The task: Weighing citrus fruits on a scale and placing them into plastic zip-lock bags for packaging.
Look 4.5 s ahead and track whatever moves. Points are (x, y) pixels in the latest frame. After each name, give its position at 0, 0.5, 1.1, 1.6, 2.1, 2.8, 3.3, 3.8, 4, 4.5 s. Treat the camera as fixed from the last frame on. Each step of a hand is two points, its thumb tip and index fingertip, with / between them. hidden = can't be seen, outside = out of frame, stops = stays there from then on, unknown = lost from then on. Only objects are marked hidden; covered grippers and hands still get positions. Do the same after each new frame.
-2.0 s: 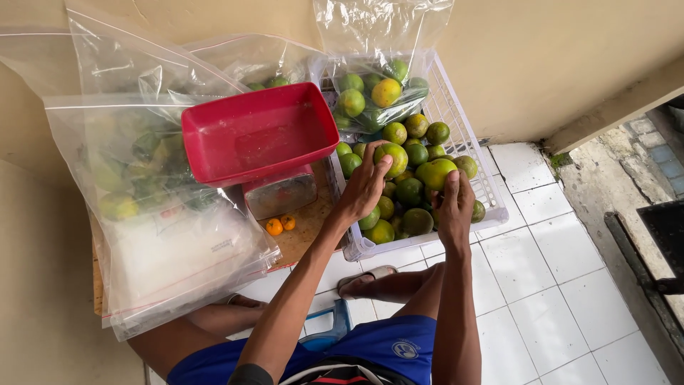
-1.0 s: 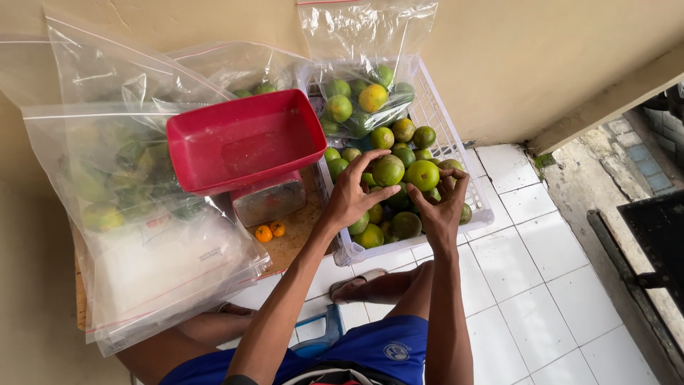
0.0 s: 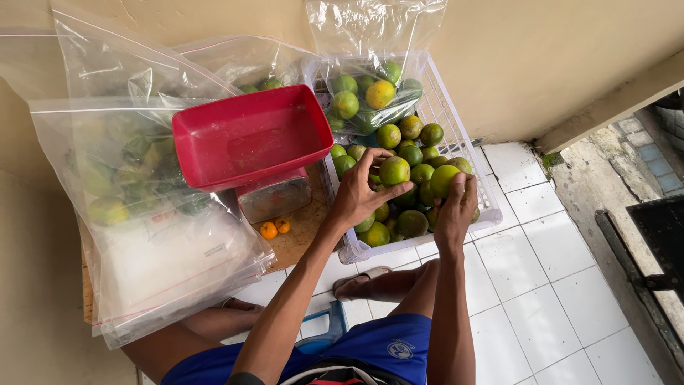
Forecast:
yellow-green citrus fruit with orange patch: (394, 171) (393, 168) (379, 206) (198, 119) (206, 134) stops
light green citrus fruit: (446, 181) (425, 176) (424, 176) stops
left hand: (409, 186)/(392, 154) (404, 180)/(391, 153) (386, 233)/(371, 180) (205, 147)/(197, 100) (207, 156)/(206, 126) (216, 151)/(216, 117) (221, 154)/(223, 125) (213, 154)/(218, 121) (219, 153)/(220, 122) (219, 153)/(220, 120)
right hand: (465, 174)/(448, 176) (411, 186)/(443, 158) (397, 207)/(402, 177) (382, 204)/(394, 174) stops

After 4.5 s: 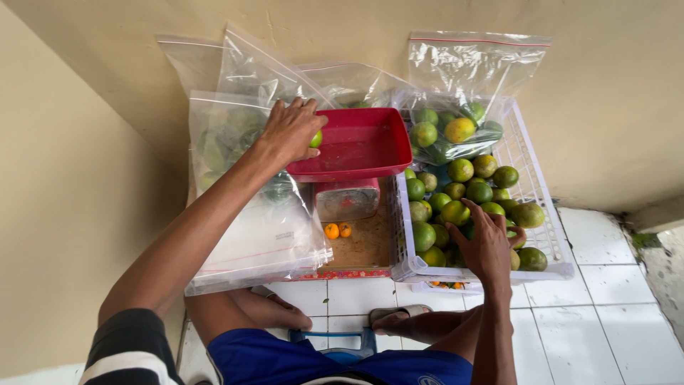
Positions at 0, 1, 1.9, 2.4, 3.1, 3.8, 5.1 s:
light green citrus fruit: (492, 213) (505, 222) (497, 216) stops
olive-green citrus fruit: hidden hidden hidden (494, 167) (557, 228) (515, 225) (517, 217)
dark green citrus fruit: hidden (473, 224) (473, 224) (473, 224) (473, 224) (473, 212) (471, 200)
left hand: (314, 153)/(322, 127) (469, 228)/(475, 189) (460, 229)/(448, 197) (453, 219)/(447, 205) (464, 240)/(485, 210) (481, 236)/(474, 196) (467, 190)/(478, 184)
right hand: (448, 225)/(463, 202) (530, 218)/(513, 216) (458, 173)/(475, 160) (479, 170)/(505, 165) (580, 224)/(567, 215) (491, 219)/(536, 225) (521, 212)/(528, 215)

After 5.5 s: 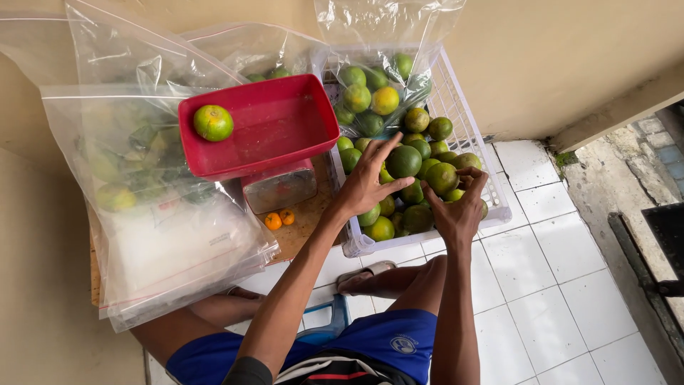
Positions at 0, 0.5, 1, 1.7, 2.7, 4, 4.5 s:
dark green citrus fruit: (404, 161) (402, 166) (403, 165) (399, 158) (397, 170) stops
left hand: (411, 181)/(401, 132) (410, 186)/(409, 145) (417, 177)/(403, 151) (407, 178)/(395, 139) (416, 187)/(410, 153) (405, 191)/(404, 140) (412, 194)/(405, 152)
right hand: (421, 181)/(461, 172) (450, 175)/(460, 175) (426, 186)/(456, 167) (469, 171)/(454, 175) (462, 175)/(452, 164) (420, 188)/(463, 175) (446, 170)/(448, 173)

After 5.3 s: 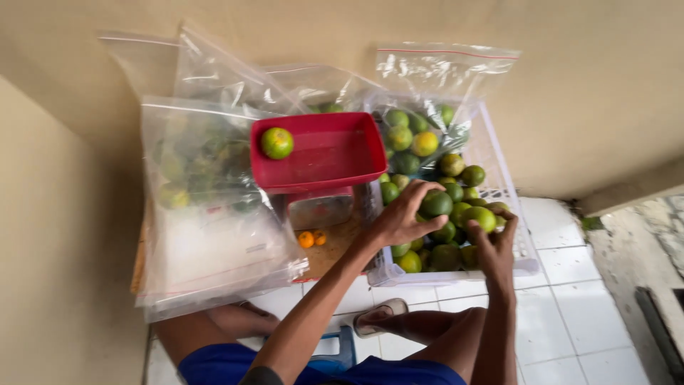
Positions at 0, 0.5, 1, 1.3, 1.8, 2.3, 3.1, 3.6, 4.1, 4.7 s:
olive-green citrus fruit: (479, 221) (486, 219) (493, 226) (490, 221) (509, 213) (472, 148) (474, 187) (463, 221) (410, 165) (314, 137)
dark green citrus fruit: (435, 204) (440, 216) (433, 200) (438, 207) (435, 238) (438, 236) (435, 227) stops
left hand: (446, 218)/(443, 186) (451, 231)/(450, 197) (442, 204)/(437, 188) (450, 228)/(443, 190) (430, 259)/(442, 225) (434, 260)/(437, 224) (442, 234)/(436, 196) (459, 241)/(466, 206) (405, 188)/(421, 142) (313, 161)/(311, 127)
right hand: (473, 218)/(494, 208) (481, 216)/(495, 208) (518, 215)/(497, 223) (490, 223)/(508, 206) (487, 215)/(517, 201) (453, 165)/(475, 135) (457, 202)/(490, 172) (459, 228)/(476, 211) (470, 219)/(471, 216) (461, 227)/(465, 225)

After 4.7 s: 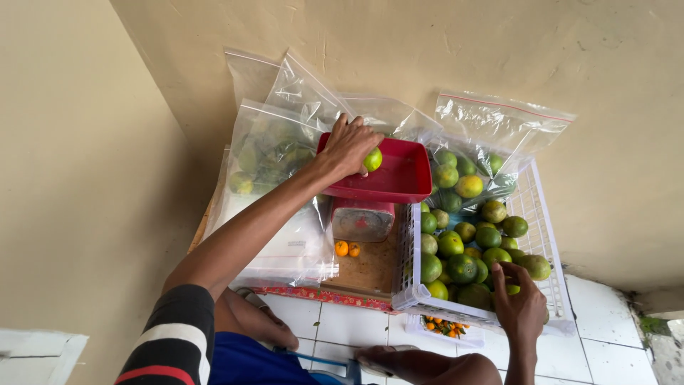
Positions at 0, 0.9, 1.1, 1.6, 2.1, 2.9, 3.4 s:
dark green citrus fruit: (462, 268) (462, 268) (462, 268) (462, 268) (462, 268) (488, 259) (491, 240)
left hand: (365, 178)/(370, 148) (364, 176)/(370, 148) (367, 176)/(373, 148) (363, 175)/(378, 145) (452, 268)/(460, 256) (440, 248)/(453, 243) (443, 246)/(451, 247)
right hand: (495, 266)/(499, 267) (495, 264)/(501, 266) (494, 264)/(500, 267) (507, 266)/(506, 267) (516, 271)/(519, 264) (482, 267)/(500, 252) (484, 244)/(494, 228)

